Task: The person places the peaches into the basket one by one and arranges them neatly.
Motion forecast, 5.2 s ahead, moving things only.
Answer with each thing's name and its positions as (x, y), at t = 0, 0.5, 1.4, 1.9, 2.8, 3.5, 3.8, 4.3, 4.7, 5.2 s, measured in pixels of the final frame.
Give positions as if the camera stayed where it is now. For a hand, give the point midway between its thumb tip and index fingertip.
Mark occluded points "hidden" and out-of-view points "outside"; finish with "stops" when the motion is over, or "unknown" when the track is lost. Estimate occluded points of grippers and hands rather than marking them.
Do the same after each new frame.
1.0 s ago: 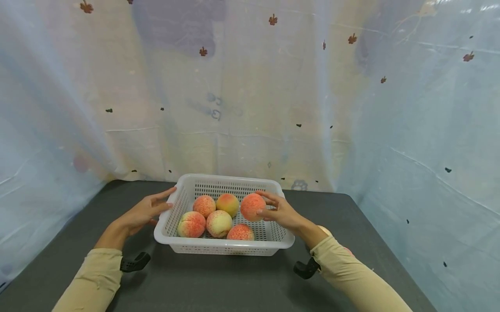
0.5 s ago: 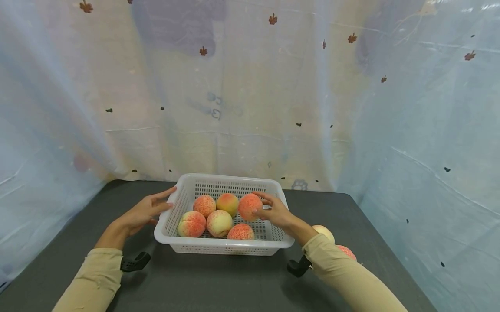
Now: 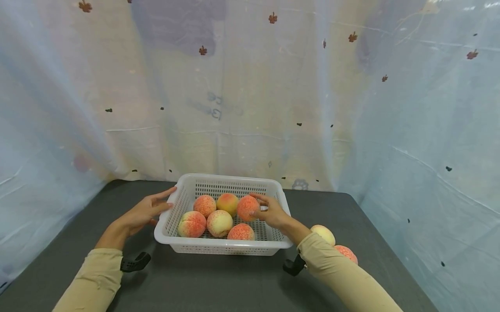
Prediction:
pale yellow peach with pink blush: (322, 237) (322, 237) (322, 237) (322, 237) (322, 237) (322, 237) (322, 237) (319, 240) (315, 235) (311, 219)
right hand: (246, 204) (246, 209) (243, 211) (248, 199) (287, 190) (313, 210) (316, 221) (315, 230) (310, 227) (307, 213)

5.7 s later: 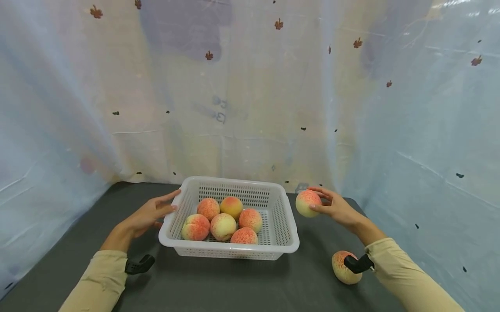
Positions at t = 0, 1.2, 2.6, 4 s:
pale yellow peach with pink blush: (309, 204) (296, 192) (280, 182) (261, 187)
right hand: (306, 197) (293, 188) (278, 177) (256, 182)

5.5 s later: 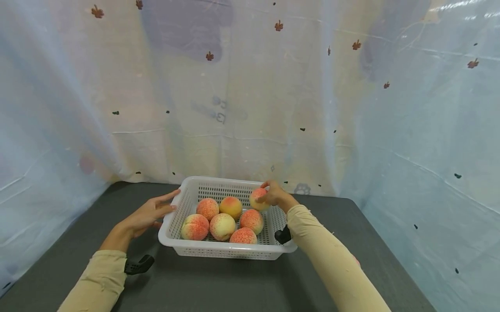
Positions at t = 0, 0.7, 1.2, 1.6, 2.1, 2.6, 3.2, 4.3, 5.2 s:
pale yellow peach with pink blush: (260, 199) (258, 201) (264, 209) stops
right hand: (255, 195) (254, 193) (255, 191) (258, 183) (266, 179) (272, 184) (291, 198) (330, 236) (341, 259)

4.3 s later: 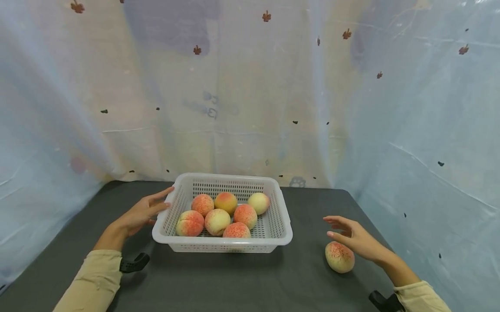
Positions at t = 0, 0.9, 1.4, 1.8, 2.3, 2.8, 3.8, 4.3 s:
red-speckled cream peach: (340, 257) (340, 258) (340, 258) (339, 254) (335, 244) (327, 238) (309, 224) (298, 219)
right hand: (324, 227) (336, 249) (336, 251) (335, 248) (332, 238) (325, 232) (308, 220) (296, 215)

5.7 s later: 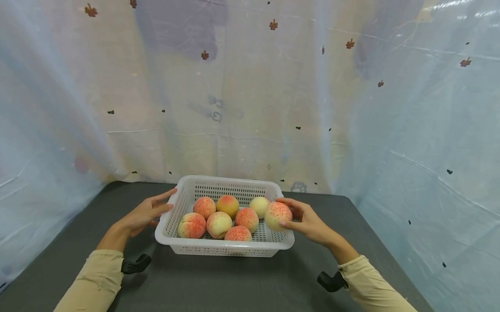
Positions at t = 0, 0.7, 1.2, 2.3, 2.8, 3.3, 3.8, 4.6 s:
red-speckled cream peach: (278, 217) (272, 221) (270, 225) (268, 230) (267, 231) (267, 233) (267, 233) (264, 236)
right hand: (274, 212) (266, 218) (264, 224) (259, 229) (259, 231) (259, 232) (260, 232) (260, 227)

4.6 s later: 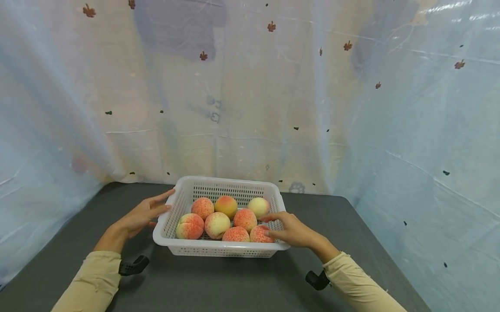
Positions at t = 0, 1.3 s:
right hand: (259, 228) (268, 202)

